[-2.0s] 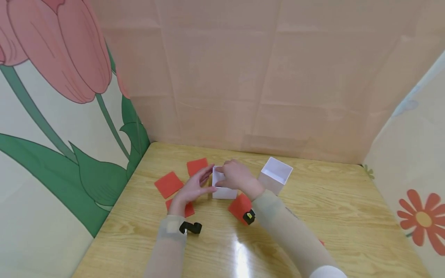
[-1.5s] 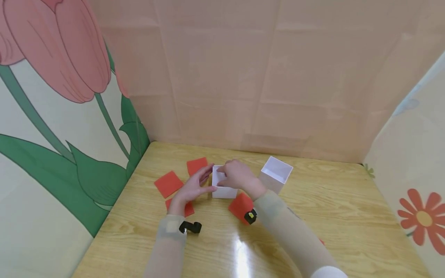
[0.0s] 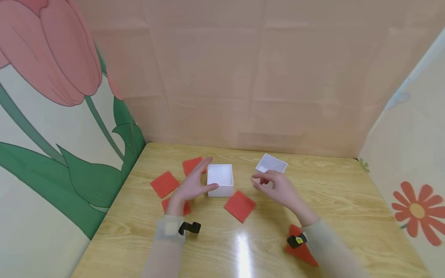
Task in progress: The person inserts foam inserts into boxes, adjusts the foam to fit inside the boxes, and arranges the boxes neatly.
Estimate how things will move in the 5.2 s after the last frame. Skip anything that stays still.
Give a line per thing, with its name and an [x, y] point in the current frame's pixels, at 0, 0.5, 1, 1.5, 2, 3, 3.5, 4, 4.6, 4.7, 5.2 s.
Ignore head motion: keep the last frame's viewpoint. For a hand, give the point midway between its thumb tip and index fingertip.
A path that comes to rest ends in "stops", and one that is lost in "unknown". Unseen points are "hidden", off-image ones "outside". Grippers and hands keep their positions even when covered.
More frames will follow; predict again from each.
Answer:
open white box: [271, 166] [271, 166] [271, 173] [271, 173] [272, 172] [270, 173] [269, 174] [269, 175] stops
red foam square: [302, 248] [302, 248] [302, 248] [305, 245] [307, 238] [306, 236] [301, 228] [301, 216] [296, 195] [293, 183] [276, 170]
left hand: [224, 171] [260, 171] [276, 167] [277, 164] [278, 165] [274, 165] [273, 164] stops
right hand: [262, 183] [287, 206] [299, 225] [304, 235] [305, 235] [306, 236] [302, 227] [301, 214] [297, 192] [294, 182] [281, 168]

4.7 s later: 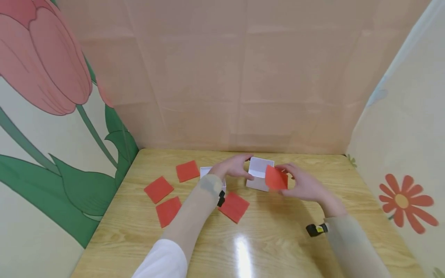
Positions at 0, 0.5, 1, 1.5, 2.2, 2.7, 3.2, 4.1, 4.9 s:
red foam square: [276, 178] [263, 167] stops
right hand: [285, 180] [271, 167] [269, 166] [270, 166] [280, 164] [279, 166] [279, 167] [279, 170] [264, 165]

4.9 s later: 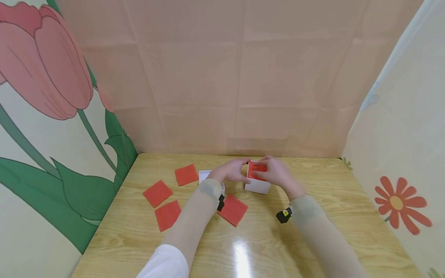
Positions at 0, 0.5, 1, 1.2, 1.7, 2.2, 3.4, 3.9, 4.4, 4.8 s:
right hand: [262, 170] [260, 171] [260, 174] [264, 172] [272, 174] [272, 175] [273, 174] [266, 173] stops

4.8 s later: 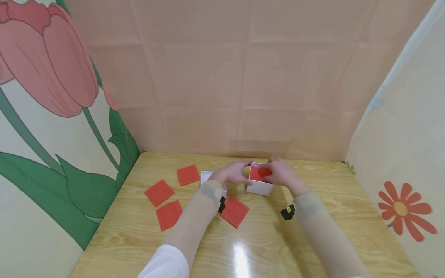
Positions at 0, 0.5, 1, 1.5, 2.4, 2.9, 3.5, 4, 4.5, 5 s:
right hand: [269, 175] [271, 177] [269, 171] [259, 201] [242, 213] [240, 212] [241, 213] stops

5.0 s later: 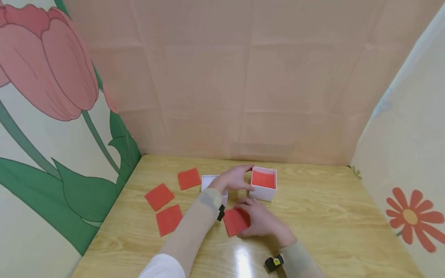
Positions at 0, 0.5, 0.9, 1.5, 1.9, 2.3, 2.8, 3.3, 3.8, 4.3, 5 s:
red foam square: [236, 222] [238, 222] [244, 222] [254, 217] [261, 210] [269, 196] [266, 176] stops
right hand: [244, 222] [246, 222] [250, 224] [261, 217] [266, 209] [276, 196] [273, 177] [271, 175] [272, 174] [280, 171] [281, 176]

